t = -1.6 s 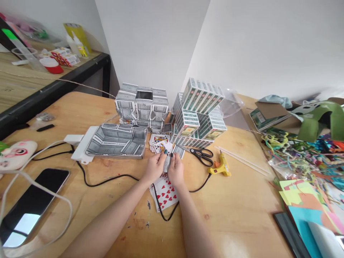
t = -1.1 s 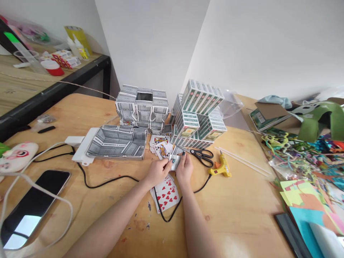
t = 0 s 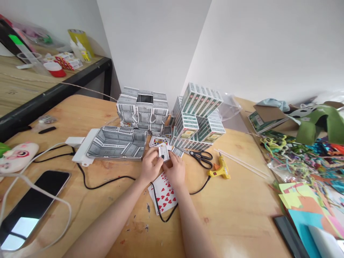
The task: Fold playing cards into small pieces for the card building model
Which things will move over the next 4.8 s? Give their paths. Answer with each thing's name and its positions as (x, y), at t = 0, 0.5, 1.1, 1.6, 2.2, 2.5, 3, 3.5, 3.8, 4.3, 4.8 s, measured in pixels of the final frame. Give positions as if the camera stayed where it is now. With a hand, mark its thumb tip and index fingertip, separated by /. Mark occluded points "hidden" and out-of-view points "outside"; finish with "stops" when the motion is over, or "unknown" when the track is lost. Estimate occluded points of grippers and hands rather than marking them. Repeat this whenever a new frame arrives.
folded card piece with grey patterned back: (163, 153) (167, 159) (171, 169) stops
face playing card: (171, 149) (181, 149) (184, 153) (177, 157) (177, 154) (177, 152) (170, 155) stops
black-suit number playing card: hidden (159, 142) (163, 148) (164, 148) (162, 148) (162, 146) (175, 154) (165, 150) stops
left hand: (161, 157)/(160, 161) (161, 156)/(161, 149) (163, 155)/(165, 149) (162, 154)/(165, 147) (156, 153)/(160, 144) (162, 155)/(166, 150) (163, 153)/(164, 146) (165, 153)/(166, 152) stops
right hand: (164, 162)/(168, 152) (184, 155)/(181, 159) (189, 156)/(185, 162) (181, 157)/(179, 155) (181, 156)/(178, 159) (174, 156)/(174, 155) (175, 156)/(174, 160) (178, 153)/(176, 156) (176, 155)/(174, 152) (174, 155)/(172, 153) (173, 156)/(172, 154)

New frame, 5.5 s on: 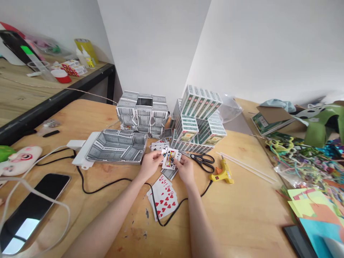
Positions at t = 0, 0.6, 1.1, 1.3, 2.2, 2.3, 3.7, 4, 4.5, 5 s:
black-suit number playing card: (164, 153) (165, 154) (166, 156) (167, 157) (178, 157) stops
left hand: (165, 156)/(166, 155) (165, 157)/(165, 156) (164, 155)/(165, 158) (166, 158)/(168, 158) (168, 157)/(168, 156) (168, 157)/(168, 157) (165, 156)/(163, 161) (165, 156)/(163, 162) (164, 156)/(163, 159) (163, 154)/(162, 158)

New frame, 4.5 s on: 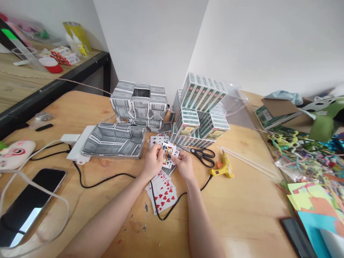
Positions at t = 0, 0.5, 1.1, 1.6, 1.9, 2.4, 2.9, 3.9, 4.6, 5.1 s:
face playing card: (168, 155) (167, 154) (167, 152) (167, 151) (169, 151) (171, 153) (171, 152) (168, 150) stops
left hand: (163, 150)/(162, 154) (162, 149)/(161, 153) (162, 151)/(161, 153) (161, 151)/(161, 153) (163, 154)/(164, 155) (165, 157)/(167, 159) (167, 159)/(169, 162) (163, 154)/(164, 154) stops
right hand: (169, 157)/(172, 157) (171, 155)/(172, 157) (172, 154)/(172, 157) (172, 154)/(168, 153) (173, 153)/(170, 153) (176, 152)/(174, 152) (177, 152)/(176, 156) (173, 154)/(169, 156) (172, 154)/(168, 153) (172, 154)/(169, 150)

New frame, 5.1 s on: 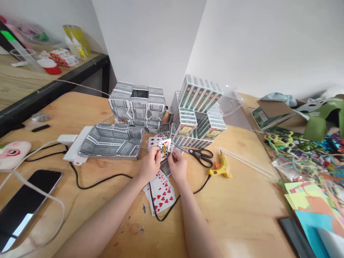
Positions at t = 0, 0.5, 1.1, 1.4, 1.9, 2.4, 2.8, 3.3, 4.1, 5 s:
face playing card: (165, 148) (166, 149) (167, 151) (168, 153) (169, 155) (166, 149) (167, 149) (167, 152) (166, 156) (166, 156)
right hand: (170, 155)/(167, 150) (171, 154)/(168, 154) (173, 153)/(170, 151) (175, 152)/(172, 157) (179, 152)/(175, 157) (172, 154)/(169, 151) (173, 154)/(172, 150) (173, 152)/(170, 156) (169, 154)/(170, 153) (170, 153)/(170, 154)

